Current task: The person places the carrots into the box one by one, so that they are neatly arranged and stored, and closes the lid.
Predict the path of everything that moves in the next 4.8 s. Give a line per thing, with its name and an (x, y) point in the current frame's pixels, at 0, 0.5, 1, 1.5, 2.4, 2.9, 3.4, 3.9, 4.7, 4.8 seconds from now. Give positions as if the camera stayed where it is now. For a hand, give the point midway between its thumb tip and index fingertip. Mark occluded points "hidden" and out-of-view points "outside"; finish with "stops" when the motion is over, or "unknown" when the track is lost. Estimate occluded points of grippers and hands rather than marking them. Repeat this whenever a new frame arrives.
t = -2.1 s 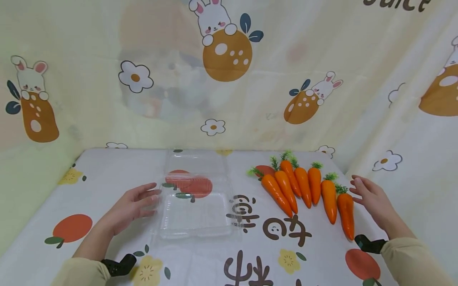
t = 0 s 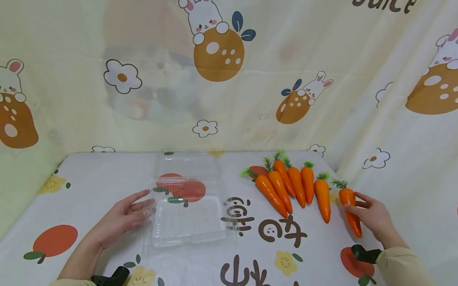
orange toy carrot: (351, 211) (358, 197) (328, 184) (283, 183) (222, 200) (205, 212) (200, 222) (198, 226) stops
right hand: (354, 196) (360, 181) (325, 171) (281, 174) (220, 195) (202, 208) (197, 217) stops

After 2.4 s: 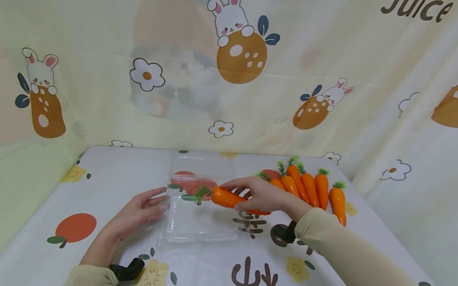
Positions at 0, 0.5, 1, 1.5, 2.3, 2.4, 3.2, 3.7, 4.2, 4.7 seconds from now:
orange toy carrot: (236, 201) (219, 212) (214, 221) (211, 225) stops
right hand: (235, 196) (217, 208) (212, 217) (210, 220) (211, 221) (211, 220) (241, 193) (296, 181) (336, 186) (352, 193)

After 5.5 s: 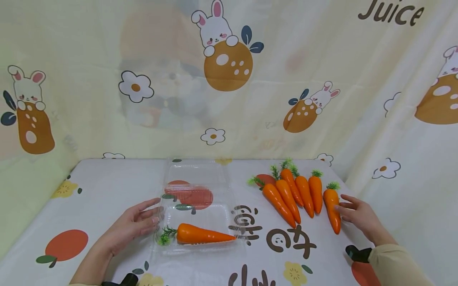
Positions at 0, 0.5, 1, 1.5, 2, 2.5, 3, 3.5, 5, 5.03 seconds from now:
orange toy carrot: (333, 210) (332, 210) (333, 210) (339, 210) (339, 203) (324, 195) (298, 187) (272, 191) (219, 210) (218, 209)
right hand: (341, 198) (337, 201) (338, 202) (344, 201) (345, 194) (330, 188) (304, 181) (278, 185) (226, 204) (226, 205)

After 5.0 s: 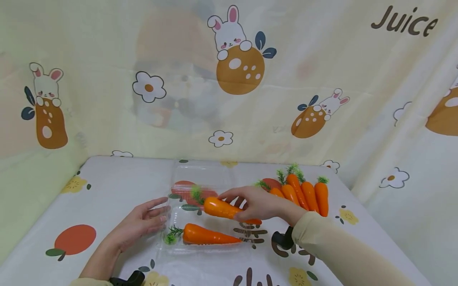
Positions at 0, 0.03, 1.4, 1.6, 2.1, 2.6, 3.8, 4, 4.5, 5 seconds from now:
orange toy carrot: (228, 211) (227, 211) (209, 219) (208, 221) stops
right hand: (234, 207) (233, 207) (214, 216) (212, 218) (212, 219) (213, 218) (270, 182) (287, 179) (324, 177) (336, 181)

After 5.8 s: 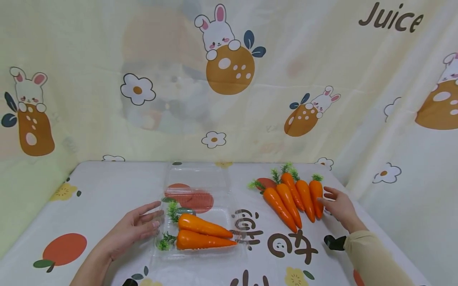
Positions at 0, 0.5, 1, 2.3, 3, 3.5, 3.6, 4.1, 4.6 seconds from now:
orange toy carrot: (317, 198) (316, 198) (317, 198) (328, 191) (305, 182) (282, 182) (278, 182) (257, 186) (239, 194)
right hand: (325, 191) (323, 194) (323, 194) (336, 189) (312, 180) (293, 180) (289, 180) (269, 184) (252, 191)

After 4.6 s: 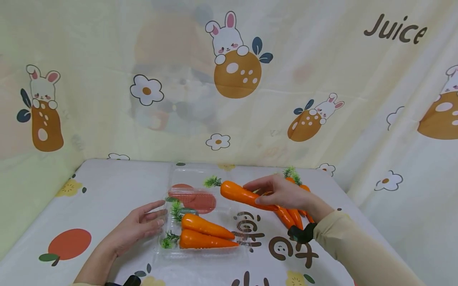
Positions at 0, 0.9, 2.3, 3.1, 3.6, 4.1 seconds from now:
orange toy carrot: (244, 195) (223, 207) (211, 208) (206, 210) stops
right hand: (255, 193) (234, 204) (222, 204) (218, 210) (218, 211) (221, 208)

